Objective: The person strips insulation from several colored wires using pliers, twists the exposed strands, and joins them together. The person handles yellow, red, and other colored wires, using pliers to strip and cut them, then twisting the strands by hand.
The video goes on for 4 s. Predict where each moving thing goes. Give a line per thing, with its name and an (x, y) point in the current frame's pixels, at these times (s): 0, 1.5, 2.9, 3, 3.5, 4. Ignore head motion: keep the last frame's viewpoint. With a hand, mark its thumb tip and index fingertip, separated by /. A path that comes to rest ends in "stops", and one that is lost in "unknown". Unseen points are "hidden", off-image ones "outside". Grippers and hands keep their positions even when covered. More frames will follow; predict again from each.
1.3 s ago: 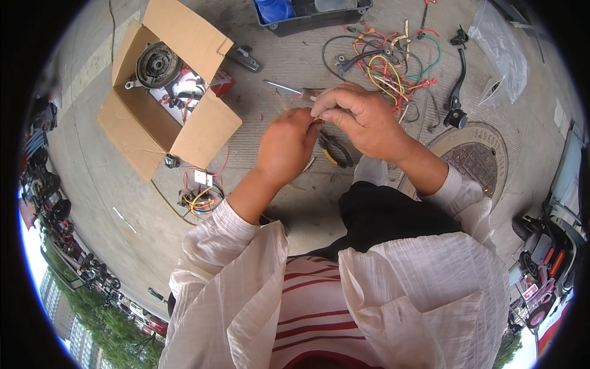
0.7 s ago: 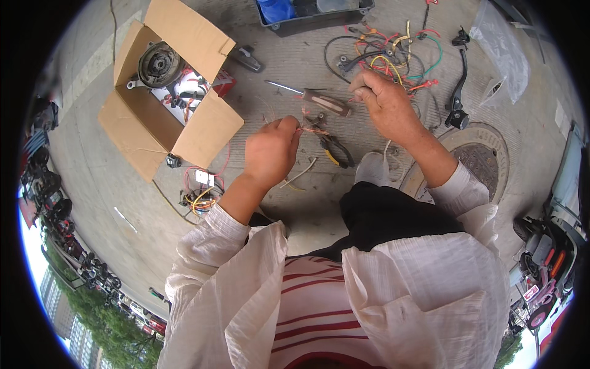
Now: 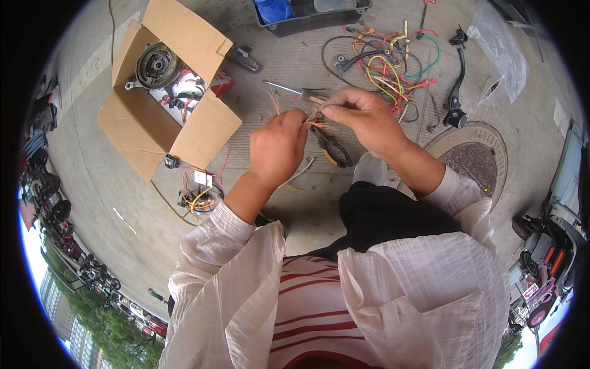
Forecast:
red wire bunch with bare copper strands: (307, 122) (308, 136) (302, 118) (305, 121) (307, 129) (315, 140)
left hand: (306, 126)/(300, 122) (305, 143)/(300, 138) (303, 125)/(297, 125) (302, 127)/(297, 125) (307, 138)/(303, 133) (307, 147)/(301, 142)
right hand: (325, 112)/(324, 112) (324, 131)/(323, 131) (330, 99)/(329, 97) (328, 108)/(326, 108) (325, 122)/(323, 121) (331, 123)/(332, 122)

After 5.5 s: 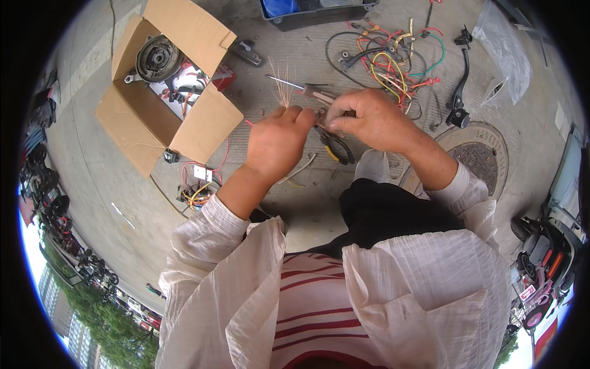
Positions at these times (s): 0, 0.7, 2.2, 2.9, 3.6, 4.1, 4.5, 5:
red wire bunch with bare copper strands: (313, 125) (318, 127) (310, 108) (316, 127) (320, 130) (312, 130) (287, 104) (305, 107)
left hand: (302, 126)/(303, 121) (304, 136)/(308, 128) (313, 115)/(313, 116) (299, 128)/(309, 121) (303, 133)/(312, 127) (310, 138)/(305, 132) (283, 94)/(289, 101) (314, 109)/(316, 115)
right hand: (334, 125)/(333, 120) (333, 132)/(333, 125) (336, 98)/(337, 98) (335, 136)/(336, 134) (336, 134)/(337, 132) (335, 118)/(339, 113) (337, 114)/(335, 106) (328, 111)/(331, 105)

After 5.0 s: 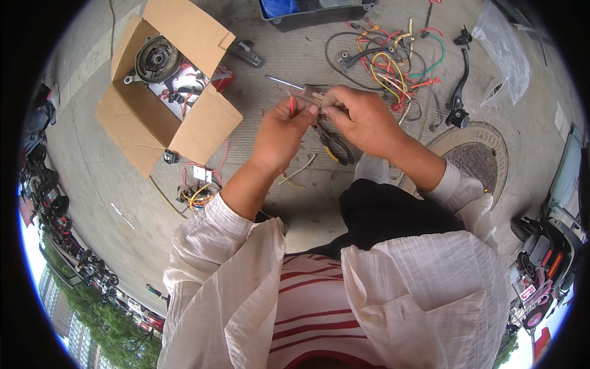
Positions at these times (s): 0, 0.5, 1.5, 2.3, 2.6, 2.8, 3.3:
red wire bunch with bare copper strands: (304, 108) (313, 123) (310, 123) (309, 110) (313, 112) (311, 115) (316, 124)
left hand: (314, 110)/(316, 116) (298, 123)/(306, 116) (293, 124)/(301, 115) (317, 108)/(321, 109) (316, 120)/(314, 120) (310, 117)/(309, 112) (299, 128)/(309, 122)
right hand: (328, 111)/(331, 106) (329, 122)/(331, 120) (327, 127)/(328, 128) (332, 118)/(334, 112) (331, 117)/(335, 114) (338, 105)/(341, 102) (336, 134)/(333, 128)

